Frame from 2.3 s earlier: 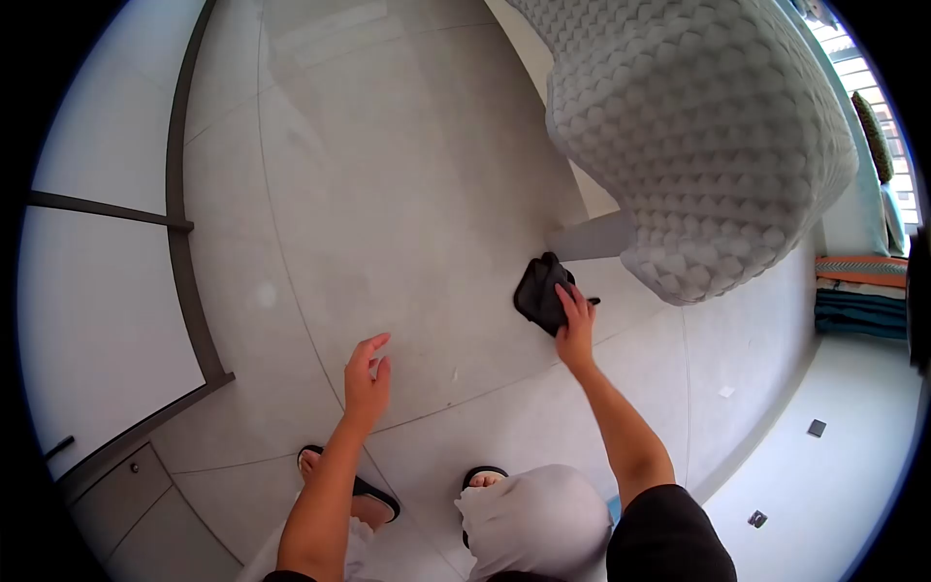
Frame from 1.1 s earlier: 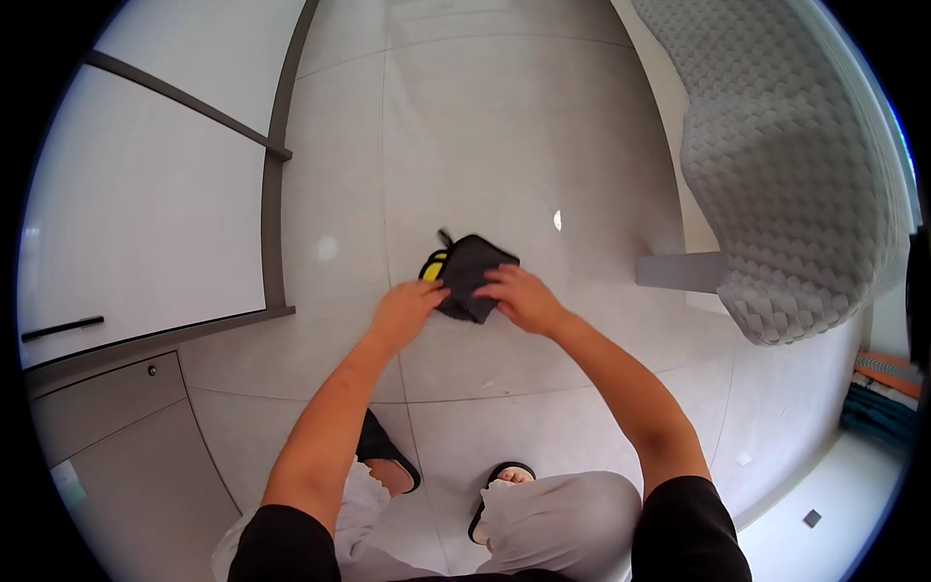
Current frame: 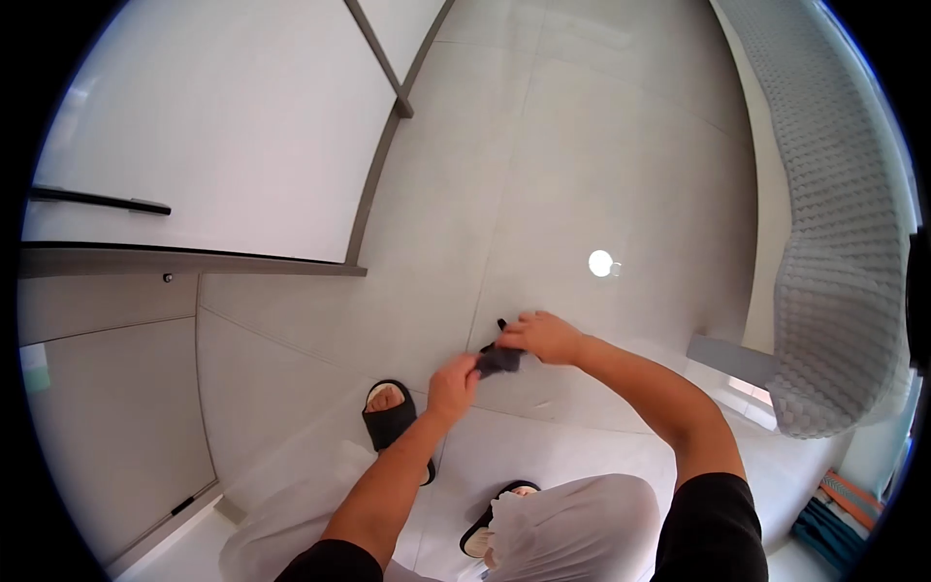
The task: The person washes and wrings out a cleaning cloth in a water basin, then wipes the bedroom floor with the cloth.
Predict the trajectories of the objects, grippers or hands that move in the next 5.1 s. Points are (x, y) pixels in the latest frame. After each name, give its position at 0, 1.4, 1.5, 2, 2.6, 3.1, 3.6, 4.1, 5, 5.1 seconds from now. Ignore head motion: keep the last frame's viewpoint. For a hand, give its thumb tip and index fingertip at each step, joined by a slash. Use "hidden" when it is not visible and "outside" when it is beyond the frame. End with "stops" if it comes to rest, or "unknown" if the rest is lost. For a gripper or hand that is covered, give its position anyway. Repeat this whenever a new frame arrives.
dark gray and yellow cleaning cloth: (499, 356) (570, 381) (553, 383) (516, 379) (561, 347) (563, 302) (642, 307) (634, 251) (590, 405) (647, 395)
left hand: (475, 373)/(478, 362) (559, 363)/(582, 367) (541, 368)/(564, 369) (498, 366)/(514, 337) (500, 336)/(513, 309) (529, 328)/(546, 301) (533, 330)/(550, 303) (524, 325)/(537, 295) (552, 360)/(574, 334) (559, 367)/(583, 342)
right hand: (528, 347)/(500, 345) (570, 422)/(586, 396) (549, 429)/(566, 401) (524, 412)/(511, 364) (562, 364)/(556, 353) (563, 316)/(559, 295) (636, 313)/(656, 292) (631, 259)/(647, 238) (606, 417)/(601, 396) (646, 414)/(657, 390)

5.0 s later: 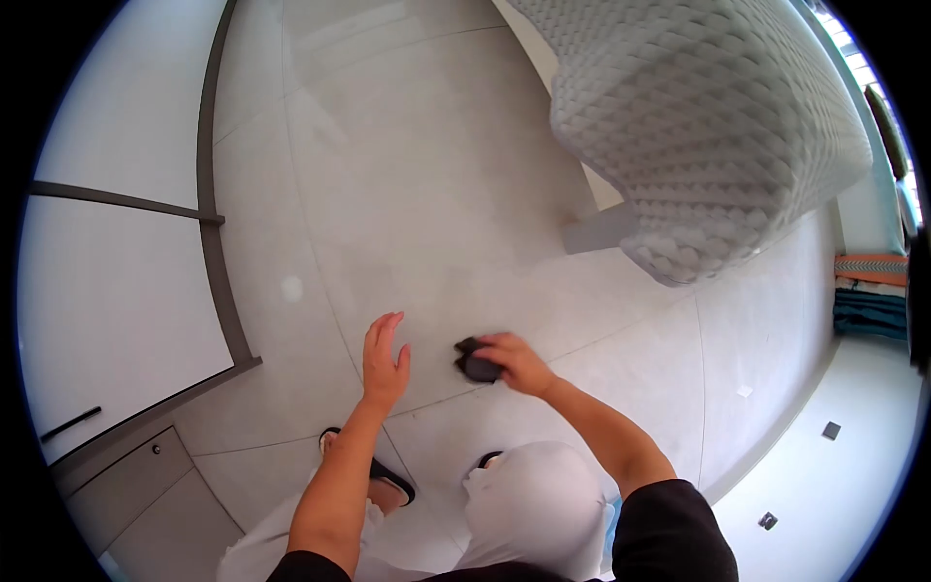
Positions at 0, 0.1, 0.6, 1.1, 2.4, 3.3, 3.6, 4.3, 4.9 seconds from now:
dark gray and yellow cleaning cloth: (479, 362) (537, 320) (458, 365) (474, 392) (505, 394) (413, 371) (519, 414) (427, 392) (461, 409)
left hand: (403, 347)/(402, 316) (408, 351)/(408, 319) (415, 346)/(435, 322) (376, 354)/(400, 333) (372, 420)/(387, 386) (379, 416)/(386, 379) (383, 414)/(401, 390) (376, 406)/(390, 391) (415, 431)/(427, 396)
right hand: (507, 363)/(482, 349) (552, 336)/(542, 310) (479, 383)/(463, 353) (477, 409)/(488, 379) (505, 408)/(530, 387) (434, 396)/(422, 370) (500, 433)/(526, 415) (423, 417)/(433, 385) (447, 427)/(471, 406)

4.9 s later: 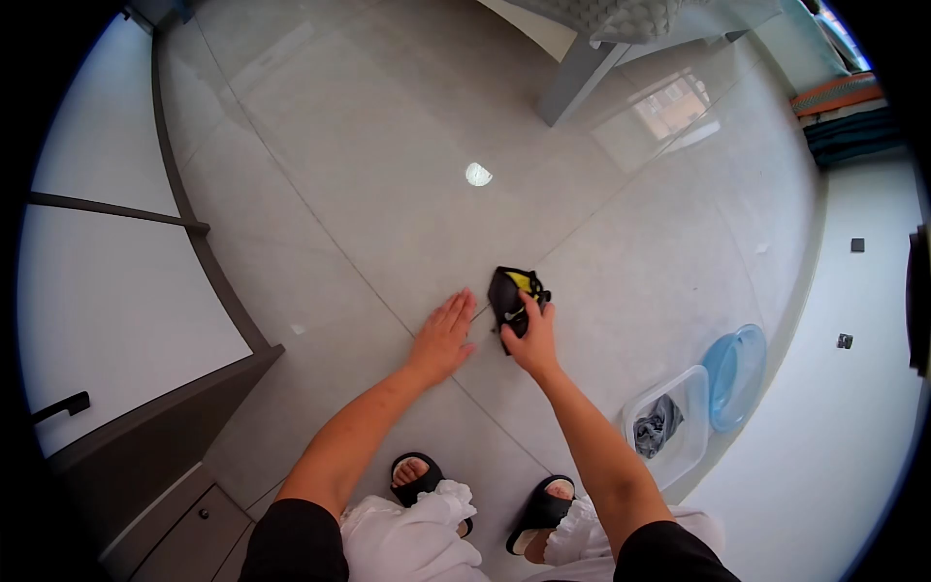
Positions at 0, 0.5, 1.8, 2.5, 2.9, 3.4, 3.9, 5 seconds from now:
dark gray and yellow cleaning cloth: (514, 298) (539, 284) (497, 304) (579, 313) (553, 309) (565, 308) (581, 306) (566, 359)
left hand: (473, 349)/(472, 296) (470, 334)/(482, 297) (452, 330)/(459, 321) (458, 343)/(462, 306) (464, 346)/(464, 303) (459, 380)/(455, 322) unknown
right hand: (506, 326)/(523, 290) (532, 301)/(555, 267) (507, 331)/(505, 300) (563, 336)/(583, 312) (548, 319)/(559, 300) (562, 322)/(569, 301) (577, 316)/(581, 300) (568, 374)/(573, 352)

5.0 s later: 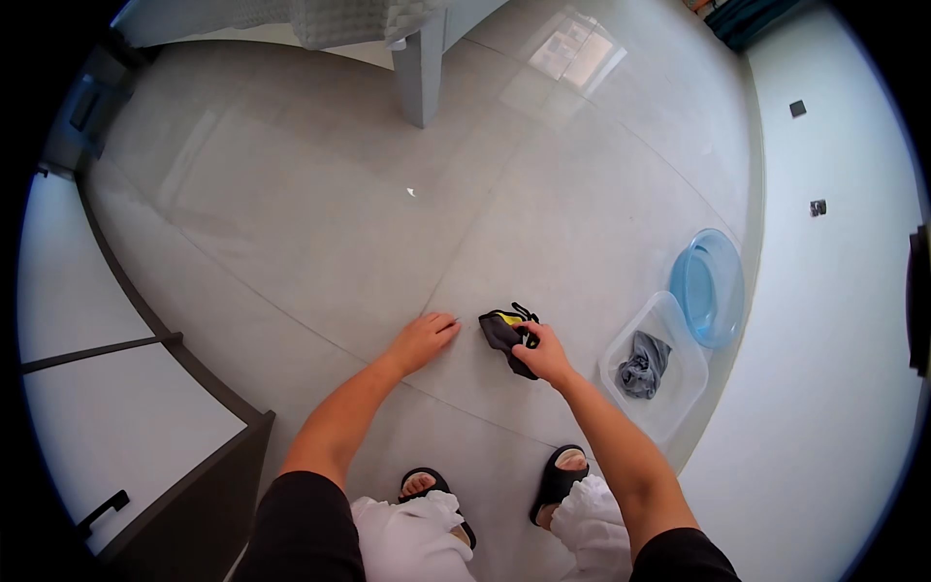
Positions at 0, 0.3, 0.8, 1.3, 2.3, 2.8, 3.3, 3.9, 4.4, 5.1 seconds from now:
dark gray and yellow cleaning cloth: (508, 336) (519, 355) (649, 359) (700, 364) (716, 298) (696, 283) (718, 281) (696, 285) (719, 279) (692, 276)
left hand: (450, 339)/(459, 326) (470, 334)/(475, 325) (604, 352)/(595, 347) (628, 350)/(630, 341) (696, 285)/(685, 263) (701, 296)/(689, 269) (711, 266)/(708, 282) (685, 283)/(694, 268) (719, 264)/(713, 280) (680, 282)/(673, 253)
right hand: (513, 350)/(514, 327) (523, 371)/(525, 347) (656, 371)/(654, 351) (701, 374)/(702, 359) (739, 317)/(740, 297) (687, 306)/(700, 287) (722, 277)/(721, 287) (699, 303)/(709, 285) (717, 276)/(722, 282) (699, 295)/(707, 284)

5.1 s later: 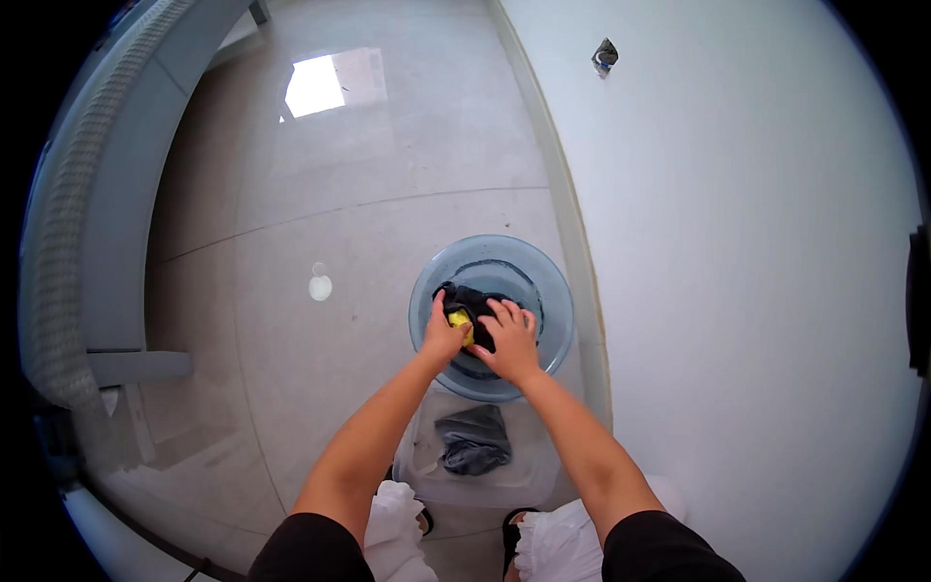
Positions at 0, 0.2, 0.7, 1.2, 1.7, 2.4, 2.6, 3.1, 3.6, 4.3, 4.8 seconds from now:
dark gray and yellow cleaning cloth: (468, 314) (482, 331) (484, 320) (473, 322) (497, 303) (487, 315) (480, 311) (485, 317) (480, 338) (495, 330) (500, 328)
left hand: (467, 323)/(442, 292) (476, 317)/(453, 293) (487, 311)/(460, 303) (465, 293)/(479, 310) (467, 309)/(459, 302) (459, 316)/(436, 291) (499, 327)/(462, 310) (476, 300)/(491, 311) (484, 314)/(453, 313) (477, 301)/(495, 327) (493, 300)/(503, 307)
right hand: (477, 344)/(483, 320) (506, 309)/(508, 303) (496, 323)/(518, 301) (445, 338)/(461, 346) (508, 316)/(518, 306) (521, 325)/(533, 290) (500, 328)/(510, 308) (465, 329)/(476, 340) (493, 334)/(498, 329) (481, 320)/(499, 312) (508, 297)/(500, 306)

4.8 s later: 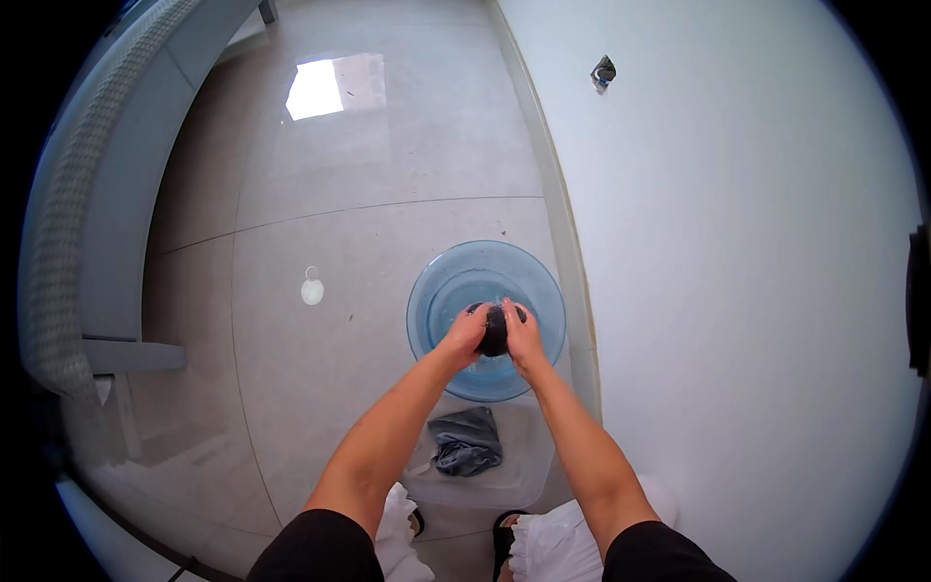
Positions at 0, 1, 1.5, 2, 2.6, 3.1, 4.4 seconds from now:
dark gray and yellow cleaning cloth: (495, 330) (492, 346) (503, 327) (523, 332) hidden hidden hidden
left hand: (489, 303)/(498, 310) (499, 350)/(518, 345) (498, 333)/(504, 306) (539, 365)/(503, 323) unknown
right hand: (503, 300)/(495, 309) (504, 339)/(475, 326) (506, 342)/(507, 337) (537, 351)/(529, 343) unknown

